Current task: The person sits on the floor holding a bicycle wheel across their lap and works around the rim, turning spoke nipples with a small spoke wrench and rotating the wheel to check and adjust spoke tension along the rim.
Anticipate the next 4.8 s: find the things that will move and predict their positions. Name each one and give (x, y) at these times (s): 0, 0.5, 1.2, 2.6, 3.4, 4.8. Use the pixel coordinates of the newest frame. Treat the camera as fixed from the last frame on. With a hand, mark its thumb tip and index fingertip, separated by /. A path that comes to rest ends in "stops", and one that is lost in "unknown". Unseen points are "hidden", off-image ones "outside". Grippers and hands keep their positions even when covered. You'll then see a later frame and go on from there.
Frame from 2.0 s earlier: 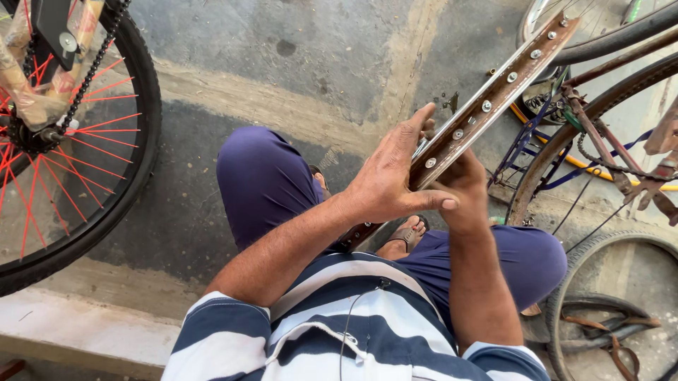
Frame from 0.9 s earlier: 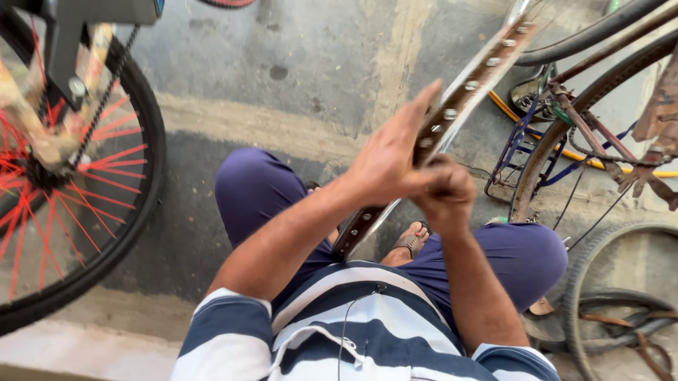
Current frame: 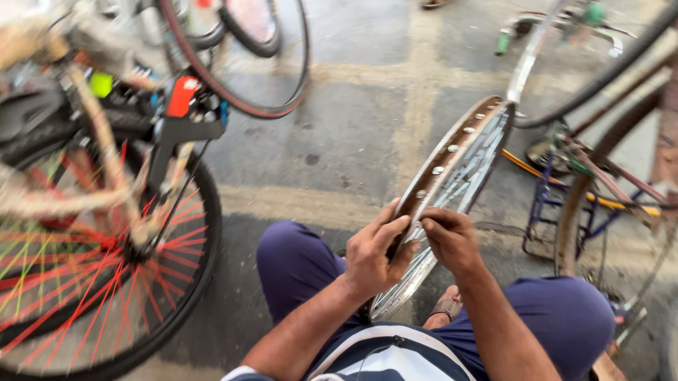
bicycle wheel with bare rusty rim: (443, 201) (451, 215) (449, 210) (436, 194) (448, 201) (453, 200)
small metal spoke wrench: (422, 219) (412, 224) (407, 223) hidden hidden (438, 207)
left hand: (416, 241)/(406, 216) (413, 241)/(405, 216) (410, 229)/(404, 207) (419, 255)/(392, 209) (430, 282)/(389, 214) (427, 231)/(421, 207)
right hand: (423, 217)/(416, 207) (407, 230)/(408, 211) (409, 229)/(409, 213) (430, 236)/(430, 227) (437, 247)/(440, 219) (439, 199)/(428, 194)

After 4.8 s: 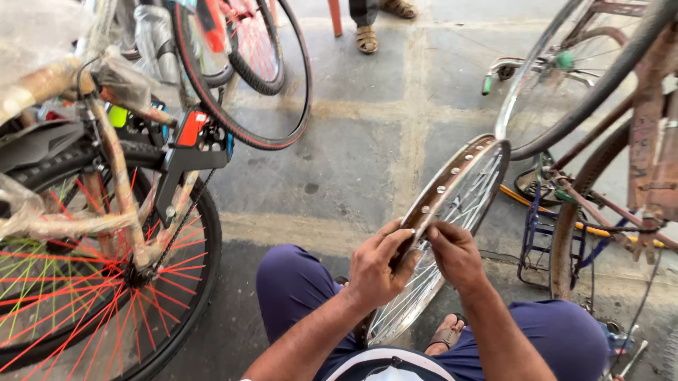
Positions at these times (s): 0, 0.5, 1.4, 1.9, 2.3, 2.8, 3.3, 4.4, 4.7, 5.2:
bicycle wheel with bare rusty rim: (440, 228) (447, 248) (451, 238) (449, 236) (451, 233) (454, 238) (453, 239) (458, 230) (452, 227) (453, 224)
small metal spoke wrench: (427, 235) hidden hidden hidden hidden hidden hidden hidden (430, 269) (433, 263)
left hand: (415, 256)/(409, 233) outside (354, 275)/(320, 249) (297, 266)/(265, 242) (428, 302)/(405, 256) (432, 305)/(413, 262) (434, 303)/(411, 252) (427, 275)/(420, 246) stops
right hand: (428, 228)/(417, 222) (422, 242)/(417, 216) (425, 262)/(426, 242) (433, 261)/(436, 237) (432, 262)/(434, 243) (461, 271)/(462, 252) (464, 271)/(460, 252) (424, 265)/(429, 240) (428, 269)/(427, 254) (422, 268)/(424, 248)

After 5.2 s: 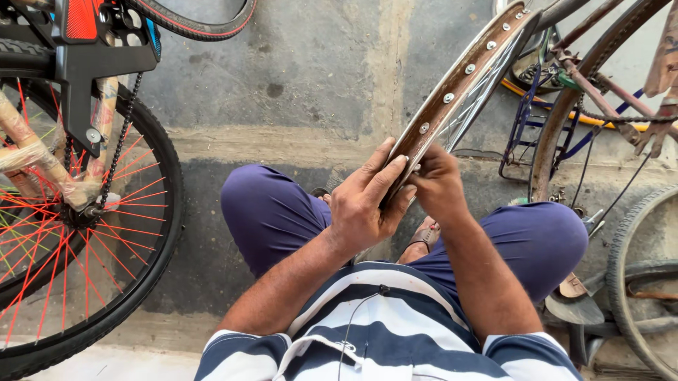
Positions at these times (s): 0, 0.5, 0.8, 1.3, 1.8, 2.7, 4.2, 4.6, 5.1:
bicycle wheel with bare rusty rim: (445, 122) (434, 127) (437, 124) (438, 118) (442, 128) (439, 134) (460, 132) (454, 123) (440, 131)
left hand: (410, 188)/(401, 155) (408, 177)/(397, 145) (410, 177)/(400, 143) (412, 175)/(402, 143) (417, 189)/(391, 144) (460, 127)/(461, 78) (421, 178)/(415, 150) (415, 188)/(407, 159) (419, 195)/(388, 144)
right hand: (405, 174)/(407, 151) (410, 164)/(411, 140) (408, 156)/(407, 136) (415, 154)/(416, 136) (415, 173)/(417, 147) (433, 158)/(434, 153) (412, 165)/(418, 146) (416, 175)/(424, 158) (423, 181)/(427, 151)

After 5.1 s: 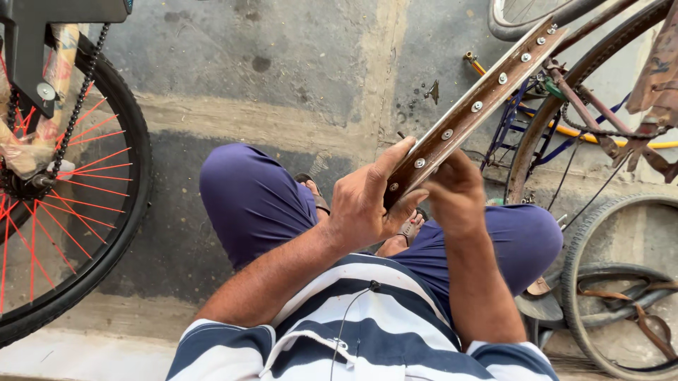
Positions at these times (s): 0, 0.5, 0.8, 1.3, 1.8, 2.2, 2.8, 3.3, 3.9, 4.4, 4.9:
bicycle wheel with bare rusty rim: (450, 132) (452, 135) (451, 133) (451, 135) (452, 129) (424, 130) (429, 101) (426, 87) (464, 135) (468, 136) (470, 139)
left hand: (425, 197)/(401, 142) (426, 198)/(402, 141) (425, 198)/(401, 141) (424, 201)/(400, 142) (450, 143)/(456, 104) (407, 174)/(413, 147) (399, 154)/(406, 132) (396, 149)/(404, 122) (428, 186)/(424, 147) (438, 203)/(419, 145) (440, 206)/(420, 149)
right hand: (424, 181)/(431, 151) (418, 175)/(425, 151) (419, 176)/(427, 156) (416, 177)/(423, 148) (451, 165)/(456, 148) (404, 109)/(405, 97) (399, 122)/(417, 104) (380, 101)/(395, 83) (436, 174)/(442, 148) (438, 178)/(443, 160) (424, 174)/(432, 155)

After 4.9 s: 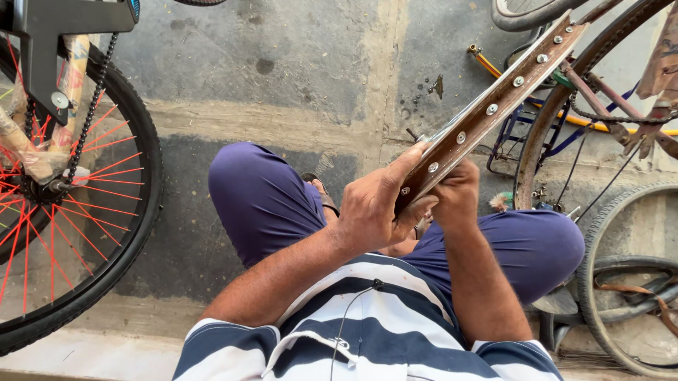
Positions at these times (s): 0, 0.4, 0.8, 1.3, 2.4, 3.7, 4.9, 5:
bicycle wheel with bare rusty rim: (464, 135) (459, 135) (451, 125) (410, 108) (464, 118) (445, 126) (447, 123) (440, 120)
small metal spoke wrench: hidden hidden (445, 136) hidden (428, 156) hidden hidden hidden
left hand: (435, 203)/(411, 147) (461, 159)/(465, 97) (438, 157)/(442, 121) (400, 158)/(406, 134) (425, 173)/(420, 137) (425, 181)/(412, 139) (469, 138)/(458, 74) (471, 116)/(474, 61)
right hand: (422, 172)/(430, 153) (437, 178)/(438, 167) (449, 153)/(458, 138) (385, 91)/(391, 80) (421, 155)/(428, 138) (421, 166)/(430, 135) (423, 161)/(436, 141) (433, 151)/(445, 135)

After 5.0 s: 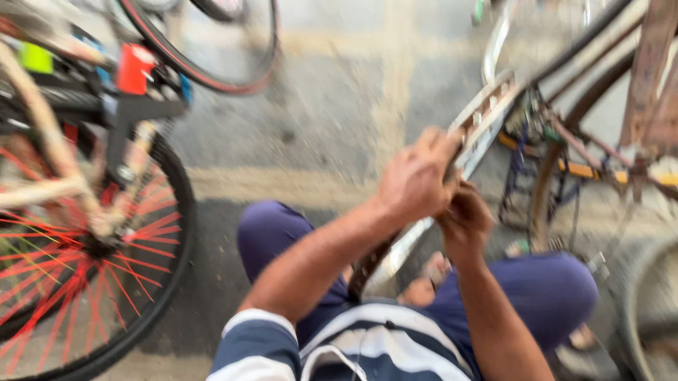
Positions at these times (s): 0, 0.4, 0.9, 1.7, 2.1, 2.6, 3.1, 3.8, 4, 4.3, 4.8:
bicycle wheel with bare rusty rim: (440, 180) (452, 177) (451, 175) (451, 179) (452, 178) (452, 184) (456, 184) (460, 184) stops
small metal spoke wrench: hidden (431, 200) hidden hidden hidden hidden hidden (457, 227) hidden hidden hidden
left hand: (464, 176)/(459, 133) (423, 221)/(423, 189) (428, 226)/(421, 193) (428, 226)/(423, 192) (428, 227)/(424, 195) (431, 237)/(413, 196) (434, 241)/(413, 197) (438, 243)/(418, 198) (437, 244)/(418, 200) (438, 243)/(417, 198) (470, 190)/(475, 149)
right hand: (438, 207)/(447, 193) (432, 194)/(430, 181) (419, 202)/(421, 185) (424, 204)/(425, 186) (428, 205)/(430, 186) (433, 221)/(439, 203) (432, 220)/(436, 197) (439, 213)/(453, 197) (440, 229)/(443, 201) (436, 224)/(429, 203) (444, 210)/(441, 196)

